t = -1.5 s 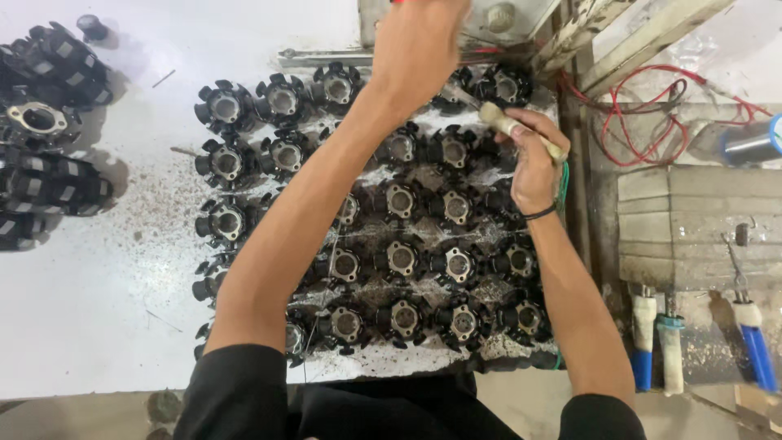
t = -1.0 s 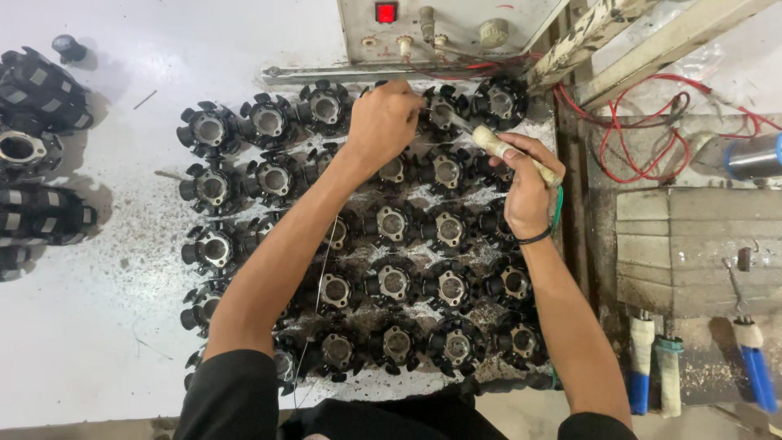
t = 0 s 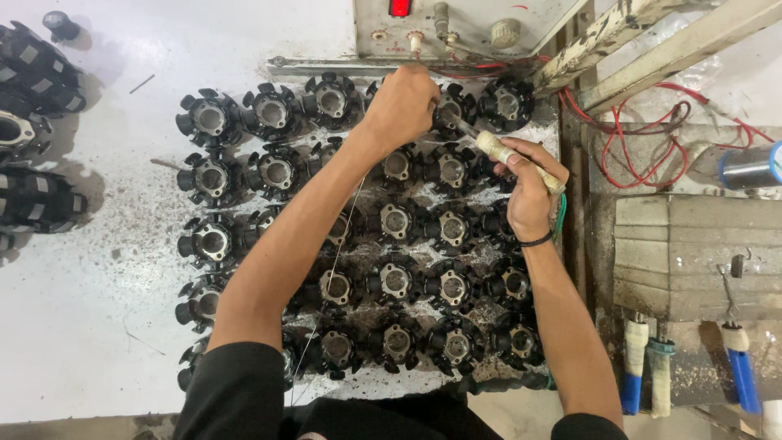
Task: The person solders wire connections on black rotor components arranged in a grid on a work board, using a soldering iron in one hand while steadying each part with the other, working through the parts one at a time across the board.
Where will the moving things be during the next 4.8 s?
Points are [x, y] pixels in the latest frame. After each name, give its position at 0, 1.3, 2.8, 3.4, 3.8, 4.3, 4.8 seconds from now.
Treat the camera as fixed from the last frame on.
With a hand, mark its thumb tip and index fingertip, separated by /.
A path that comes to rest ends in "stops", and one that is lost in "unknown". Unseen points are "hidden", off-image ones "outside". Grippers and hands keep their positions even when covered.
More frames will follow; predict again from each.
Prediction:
cream taped-handle soldering iron: [500, 149] [657, 349] [683, 362] stops
blue-handled soldering iron with yellow cord: [737, 346] [737, 346] outside [588, 409] [569, 439] outside outside
strand of solder wire: [349, 220] [324, 396] outside [558, 418] [495, 341] hidden hidden
left hand: [428, 101]/[436, 99] [448, 258]/[444, 246] outside [542, 412]/[561, 410] [480, 350]/[494, 333] [473, 352]/[486, 343] [480, 363]/[499, 346]
right hand: [515, 157]/[507, 141] [654, 351]/[665, 328] outside outside/[589, 369] [566, 437]/[559, 414] outside/[547, 426] outside/[547, 421]

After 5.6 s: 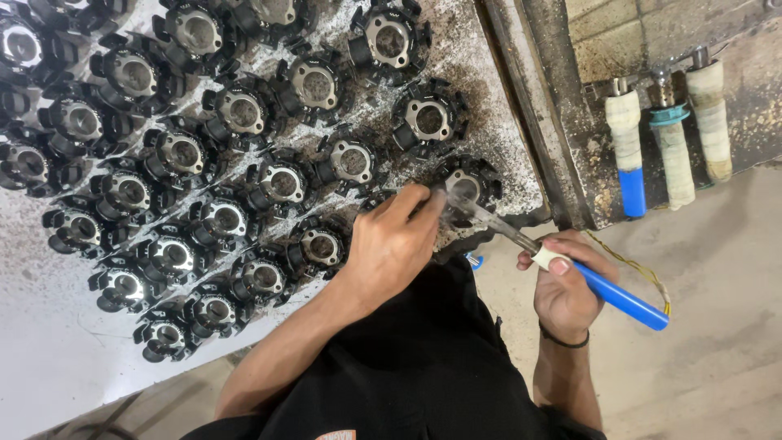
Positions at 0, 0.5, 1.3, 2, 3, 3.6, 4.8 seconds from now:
blue-handled soldering iron with yellow cord: [562, 264] [566, 268] [534, 200] [536, 198] [538, 198] [567, 196] [509, 105]
strand of solder wire: hidden hidden hidden [308, 295] hidden hidden [301, 222]
left hand: [431, 217]/[439, 196] [436, 212]/[444, 191] [391, 152]/[401, 136] [400, 153]/[408, 136] [401, 146]/[408, 134] [397, 140]/[401, 130] [353, 69]/[371, 53]
right hand: [564, 264]/[557, 247] [567, 270]/[560, 250] [530, 200]/[523, 176] [534, 194]/[524, 175] [536, 195]/[530, 174] [568, 190]/[557, 165] [502, 94]/[494, 79]

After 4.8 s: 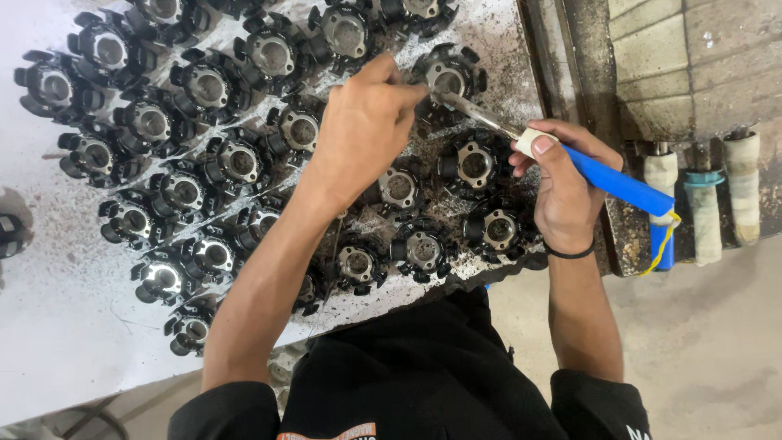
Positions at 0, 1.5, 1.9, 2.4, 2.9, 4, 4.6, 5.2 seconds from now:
blue-handled soldering iron with yellow cord: [550, 150] [540, 52] [531, 59] [532, 56] [534, 56] outside outside outside
strand of solder wire: [338, 238] [323, 195] [327, 196] [338, 178] [338, 185] [296, 136] [303, 137] [318, 124]
left hand: [407, 102]/[425, 89] outside [378, 10]/outside [386, 3]/outside outside outside outside outside
right hand: [545, 140]/[537, 125] [534, 39]/[526, 20] [524, 45]/[516, 32] [528, 42]/[517, 29] [527, 42]/[518, 29] outside outside outside

